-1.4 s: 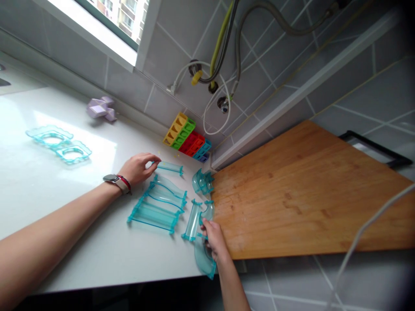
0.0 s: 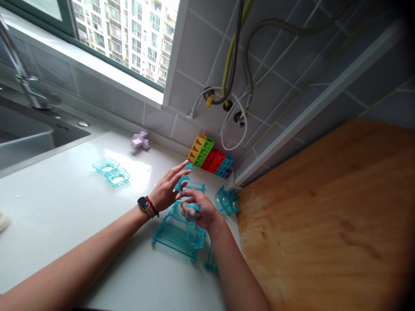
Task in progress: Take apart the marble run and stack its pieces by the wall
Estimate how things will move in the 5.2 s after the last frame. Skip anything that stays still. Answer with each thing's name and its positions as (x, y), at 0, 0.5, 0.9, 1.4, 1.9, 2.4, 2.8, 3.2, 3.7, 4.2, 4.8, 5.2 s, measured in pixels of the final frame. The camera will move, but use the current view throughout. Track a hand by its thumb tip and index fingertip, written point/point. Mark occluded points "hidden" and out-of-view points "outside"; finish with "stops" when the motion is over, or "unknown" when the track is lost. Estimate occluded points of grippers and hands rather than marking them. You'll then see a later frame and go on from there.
curved teal track piece: (193, 227) (197, 166) (188, 165) (183, 172) (183, 177) (176, 181) (177, 180) (181, 177) (188, 172) (174, 176) (177, 180) (179, 180)
curved teal track piece: (182, 182) (167, 174) (165, 176) (162, 175) (163, 175) (168, 176) (168, 176) (167, 177) (165, 174) (160, 172) (170, 177) (176, 178)
left hand: (186, 186)/(193, 174) (168, 163)/(171, 167) (169, 165)/(171, 173) (168, 165)/(170, 173) (170, 166)/(168, 178) (174, 172)/(176, 176) unknown
right hand: (184, 190)/(179, 198) (215, 157)/(212, 166) (191, 167)/(195, 163) (183, 177)/(184, 171) (182, 175)/(184, 179) (173, 185)/(176, 187) (174, 181)/(180, 170) (178, 185)/(183, 161) (196, 179)/(187, 162) (180, 182)/(172, 166) (185, 171)/(184, 166) (177, 178)/(181, 170)

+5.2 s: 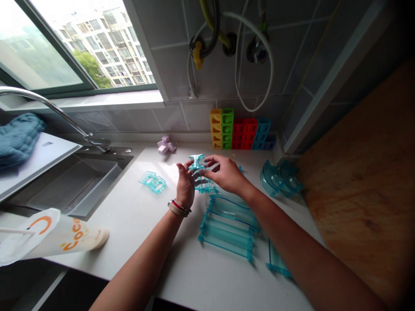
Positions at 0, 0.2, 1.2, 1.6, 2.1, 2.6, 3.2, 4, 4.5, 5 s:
curved teal track piece: (202, 173) (203, 172) (201, 176) (206, 149) (197, 149) (193, 150) (194, 152) (210, 173) (230, 147) (226, 172)
curved teal track piece: (198, 172) (198, 171) (195, 174) (204, 152) (197, 154) (193, 155) (195, 157) (207, 178) (228, 151) (224, 175)
left hand: (181, 163)/(197, 160) (195, 166)/(194, 156) (190, 168)/(196, 155) (202, 168)/(206, 169) (196, 165)/(193, 159) (196, 167)/(186, 157) (198, 169)/(189, 161) (207, 175)/(202, 163) (212, 178)/(212, 170) (210, 179)/(213, 178)
right hand: (199, 172)/(202, 161) (199, 173)/(201, 163) (196, 173)/(199, 164) (209, 152)/(218, 142) (206, 158)/(212, 146) (214, 162)/(213, 145) (211, 161)/(215, 147) (207, 153)/(208, 158) (230, 141)/(231, 143) (233, 164)/(229, 170)

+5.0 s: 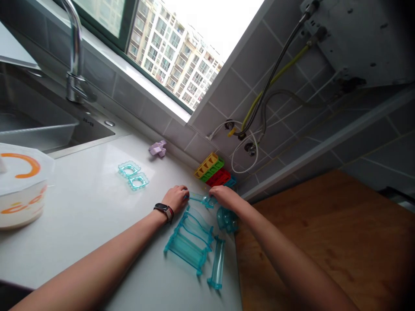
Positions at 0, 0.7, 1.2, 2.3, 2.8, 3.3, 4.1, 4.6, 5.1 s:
curved teal track piece: (209, 200) (213, 212) (216, 217) (218, 210) stops
curved teal track piece: (207, 202) (211, 213) (214, 219) (216, 210) stops
short straight teal track: (196, 199) (194, 193) (194, 193) (191, 183) outside outside outside outside outside
left hand: (189, 199)/(190, 200) (187, 198)/(187, 197) (187, 198)/(187, 197) (180, 176)/(180, 184) outside/(193, 303) outside (207, 255)/(210, 246) (233, 258)/(216, 244) (233, 261)/(219, 253)
right hand: (214, 197)/(209, 199) (213, 203)/(206, 201) (210, 212)/(212, 204) (227, 282)/(218, 273) outside/(215, 301) unknown

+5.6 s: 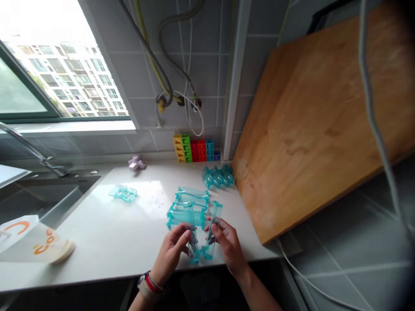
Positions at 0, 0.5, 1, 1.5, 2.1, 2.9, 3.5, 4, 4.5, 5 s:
short straight teal track: (213, 230) (204, 239) (204, 239) (203, 241) (190, 190) (224, 189) stops
short straight teal track: (192, 233) (196, 238) (196, 238) (195, 240) (184, 187) (224, 193) stops
left hand: (191, 230)/(194, 232) (194, 236)/(194, 239) (195, 238)/(195, 239) (195, 238)/(193, 240) (183, 198)/(178, 191) (222, 194)/(221, 186) (223, 195)/(223, 187) (216, 193)/(215, 187) (220, 191)/(217, 187) (204, 170)/(202, 171)
right hand: (214, 225)/(208, 221) (201, 234)/(198, 228) (202, 234)/(199, 232) (202, 233)/(199, 232) (217, 217)/(202, 224) stops

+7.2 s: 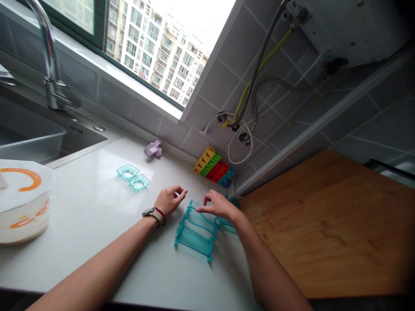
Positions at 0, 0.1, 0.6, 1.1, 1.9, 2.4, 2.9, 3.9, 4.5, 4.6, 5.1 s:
wavy teal track piece: (203, 213) (203, 213) (201, 215) (200, 218) (195, 214) (213, 194) (204, 189) (203, 189) (214, 214) (214, 215) (218, 216)
wavy teal track piece: (200, 223) (200, 223) (198, 225) (197, 224) (192, 217) (212, 197) (201, 193) (190, 178) (194, 184) (193, 180) (202, 192)
left hand: (187, 192)/(184, 196) (188, 193)/(185, 196) (188, 193)/(184, 195) (193, 202)/(189, 191) (189, 220)/(192, 190) (195, 204)/(191, 189) (197, 206)/(195, 193) (188, 188)/(188, 189) (187, 189)/(188, 190) (186, 189)/(187, 191) (199, 203)/(200, 209)
right hand: (196, 212)/(202, 205) (197, 223)/(201, 200) (196, 229)/(192, 196) (195, 227)/(192, 196) (196, 226)/(188, 200) (209, 194)/(210, 176) (200, 187)/(206, 177) (212, 184)/(211, 182) (229, 210)/(223, 201) (232, 210)/(225, 201) (233, 211)/(229, 200)

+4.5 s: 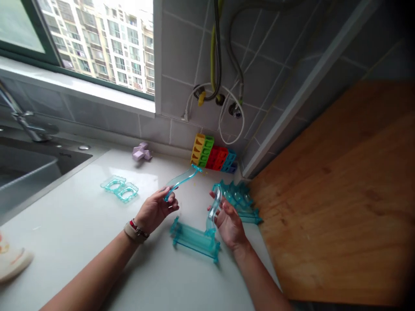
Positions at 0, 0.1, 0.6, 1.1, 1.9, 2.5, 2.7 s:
wavy teal track piece: (215, 208) (216, 209) (223, 209) (220, 206) (214, 206) (208, 191) (204, 191)
wavy teal track piece: (182, 181) (179, 176) (193, 187) (200, 200) (201, 201) (204, 197) (201, 197)
left hand: (172, 189)/(174, 189) (170, 189)/(173, 190) (186, 203)/(190, 209) (192, 212)/(201, 216) (192, 206)/(194, 223) (187, 199)/(188, 194) (182, 194)/(183, 191)
right hand: (225, 202)/(219, 192) (229, 201)/(221, 192) (229, 203)/(225, 191) (228, 207)/(231, 188) (220, 209)/(227, 190) (215, 208)/(215, 198) (219, 206)/(219, 197)

